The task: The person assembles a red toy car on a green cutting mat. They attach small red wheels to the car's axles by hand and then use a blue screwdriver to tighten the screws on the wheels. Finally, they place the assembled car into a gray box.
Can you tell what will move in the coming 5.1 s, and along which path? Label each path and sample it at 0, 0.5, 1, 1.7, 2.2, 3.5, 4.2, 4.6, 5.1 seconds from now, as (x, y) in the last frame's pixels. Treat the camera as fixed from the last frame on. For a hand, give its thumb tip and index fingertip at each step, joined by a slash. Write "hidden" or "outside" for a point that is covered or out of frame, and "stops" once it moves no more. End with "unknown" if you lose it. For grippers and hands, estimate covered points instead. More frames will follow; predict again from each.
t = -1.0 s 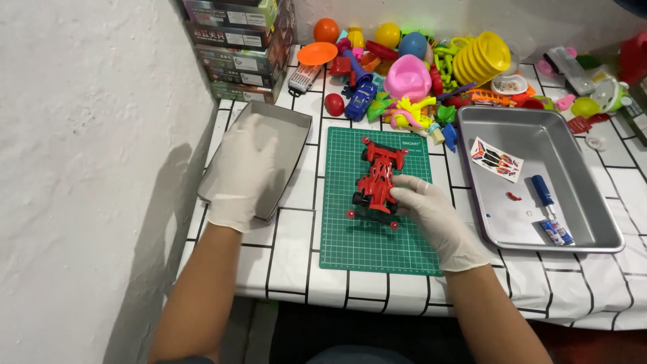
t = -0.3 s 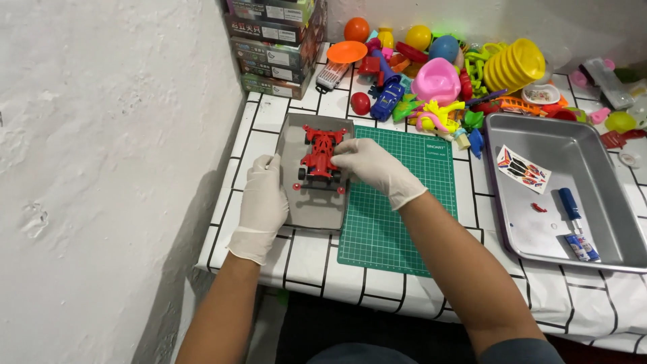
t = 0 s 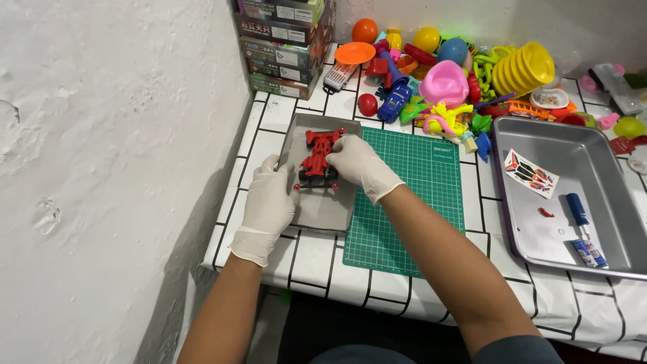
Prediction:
red toy car: (319, 159) (321, 163) (315, 156) (319, 156) (319, 156) (315, 159) (306, 161) stops
sticker sheet: (531, 174) (531, 174) (531, 174) (531, 174) (531, 172) (350, 159) (339, 160) stops
left hand: (295, 190)/(291, 168) (315, 196)/(300, 166) (303, 180)/(299, 155) (363, 178)/(366, 146) (406, 212)/(408, 184) (330, 174)/(306, 141) (299, 170)/(283, 141) (290, 172)/(277, 145) (288, 171)/(273, 144)
right hand: (325, 162)/(330, 153) (332, 171)/(334, 161) (330, 171)/(326, 157) (535, 169)/(552, 140) (535, 189)/(549, 170) (360, 164)/(357, 155) (351, 167)/(345, 160) (349, 171)/(351, 144) (340, 179)/(345, 150)

